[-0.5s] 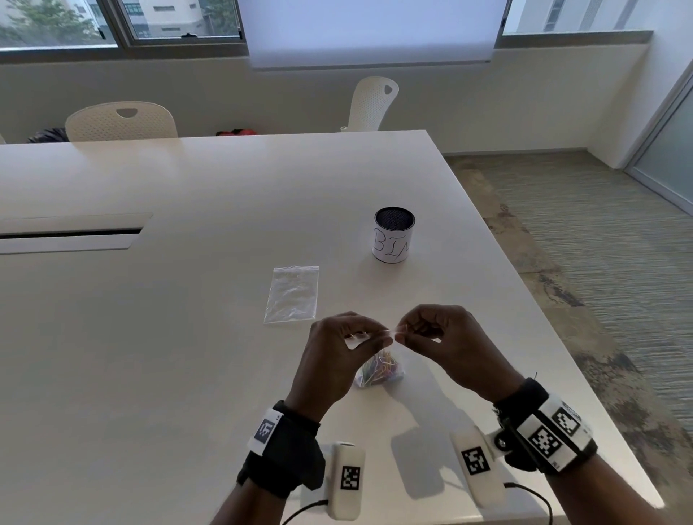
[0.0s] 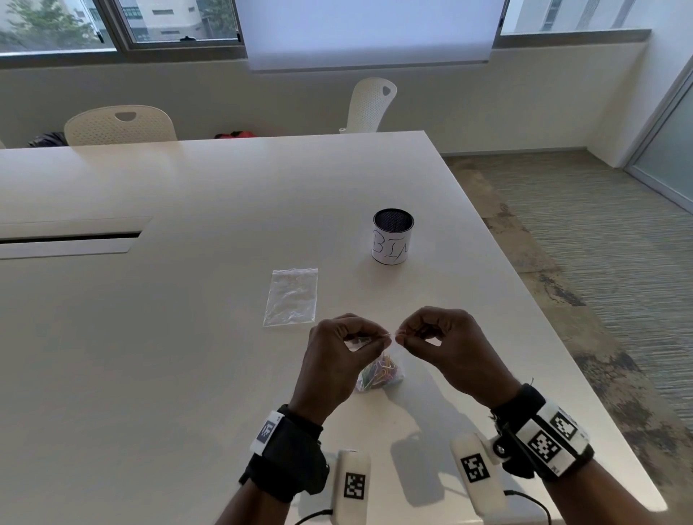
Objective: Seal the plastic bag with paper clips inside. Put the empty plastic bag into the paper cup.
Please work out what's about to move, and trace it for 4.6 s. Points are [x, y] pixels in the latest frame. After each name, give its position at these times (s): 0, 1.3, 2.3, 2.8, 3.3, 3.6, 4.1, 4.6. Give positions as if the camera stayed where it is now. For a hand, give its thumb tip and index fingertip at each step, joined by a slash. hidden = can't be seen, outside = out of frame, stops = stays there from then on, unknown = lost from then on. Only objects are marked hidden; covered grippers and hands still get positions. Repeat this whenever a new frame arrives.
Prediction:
clear plastic bag of colorful paper clips: [379, 367] [384, 358] [383, 354] [371, 347] [359, 332] [360, 323] [349, 312] [355, 307]
left hand: [386, 342]/[386, 338] [369, 340]/[371, 339] [358, 335]/[352, 341] [387, 372]/[380, 334] [362, 339]/[358, 344] [347, 334]/[341, 326] [338, 353]/[329, 329] [343, 361]/[333, 336]
right hand: [400, 341]/[401, 341] [382, 338]/[387, 337] [380, 333]/[385, 333] [386, 324]/[391, 326] [362, 359]/[356, 339] [354, 339]/[356, 329] [340, 319]/[369, 299] [340, 332]/[345, 301]

